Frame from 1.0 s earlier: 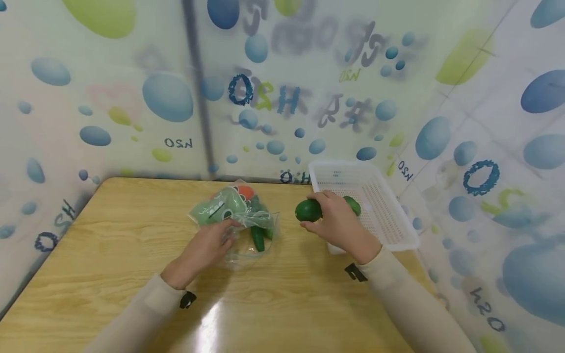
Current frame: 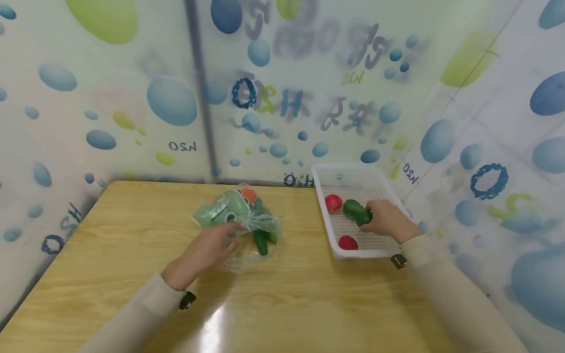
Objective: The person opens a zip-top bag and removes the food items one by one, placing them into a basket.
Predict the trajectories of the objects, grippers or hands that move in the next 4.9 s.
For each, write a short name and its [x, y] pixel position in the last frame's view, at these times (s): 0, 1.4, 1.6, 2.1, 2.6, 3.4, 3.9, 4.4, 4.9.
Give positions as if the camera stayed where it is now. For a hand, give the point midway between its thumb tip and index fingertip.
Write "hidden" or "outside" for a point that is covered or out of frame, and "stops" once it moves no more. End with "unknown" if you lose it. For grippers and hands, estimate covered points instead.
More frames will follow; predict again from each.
dark green avocado: [363, 216] hidden [376, 243] stops
dark green cucumber: [260, 238] [260, 238] [260, 238] [260, 238] [254, 234] [257, 228] [261, 226] [262, 224] [262, 220]
left hand: [236, 237] [239, 234] [241, 234] [240, 229] [240, 229] [244, 229] [243, 229] [241, 227] [238, 222]
right hand: [359, 223] [334, 212] [311, 215] [251, 246] [250, 241] [248, 251] [254, 245] [259, 230] [259, 216]

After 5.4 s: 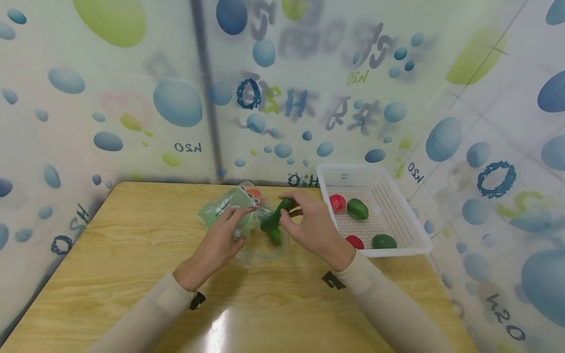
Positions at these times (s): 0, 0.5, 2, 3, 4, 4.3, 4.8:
dark green cucumber: [276, 215] [290, 203] [372, 188] [372, 210] [378, 213] stops
right hand: [275, 205] [296, 187] [372, 181] [363, 204] [267, 230] [256, 244] [260, 242]

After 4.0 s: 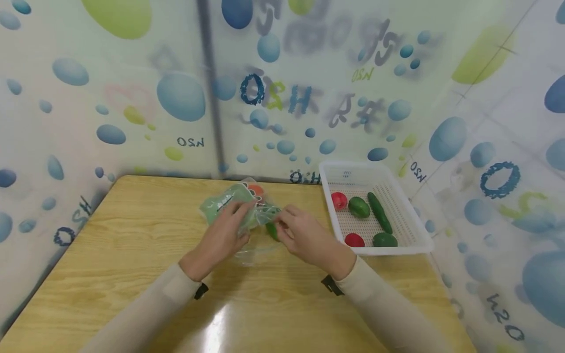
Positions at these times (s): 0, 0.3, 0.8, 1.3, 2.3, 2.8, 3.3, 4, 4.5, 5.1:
long green pepper: [272, 230] hidden hidden hidden hidden [266, 225] [271, 228] [285, 223] [308, 210] [344, 191]
right hand: [270, 226] [258, 240] [261, 238] [267, 234] [268, 231] [267, 231] [268, 233] [285, 219] [314, 202] [351, 181]

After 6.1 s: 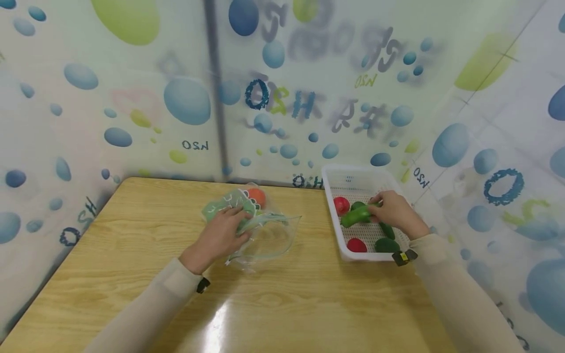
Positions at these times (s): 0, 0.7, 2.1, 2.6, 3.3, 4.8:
long green pepper: [358, 215] [378, 231] stops
left hand: [246, 225] [246, 224] [257, 220] [256, 222] [253, 224] [249, 226]
right hand: [364, 208] [372, 217] [272, 234] [266, 240] [264, 235] [258, 238]

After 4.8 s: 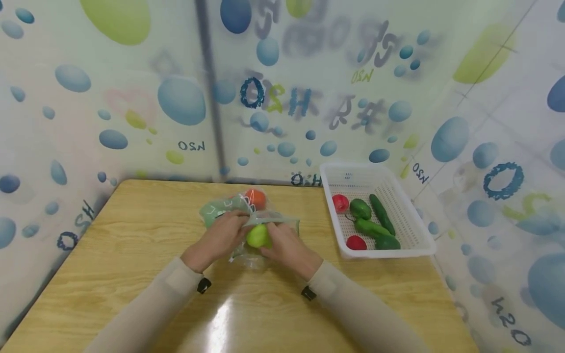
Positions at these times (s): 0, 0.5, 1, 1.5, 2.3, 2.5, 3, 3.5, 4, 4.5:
yellow-green pear: [258, 235] [258, 234] [255, 230] [264, 210] [317, 190] [335, 187] [351, 202] [346, 214] [347, 220] [348, 221]
left hand: [247, 226] [242, 223] [237, 223] [240, 226] [238, 227] stops
right hand: [256, 237] [252, 234] [252, 230] [261, 214] [312, 190] [331, 187] [346, 201] [340, 213] [339, 213] [330, 205]

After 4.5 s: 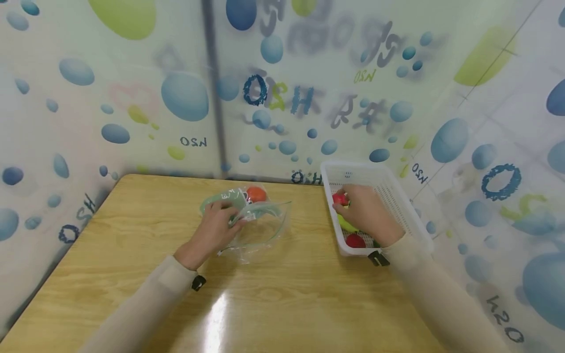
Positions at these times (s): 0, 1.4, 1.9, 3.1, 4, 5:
left hand: [237, 224] [229, 225] [233, 222] [234, 214] [236, 218] [235, 210]
right hand: [331, 203] [255, 242] [257, 236] [243, 229] stops

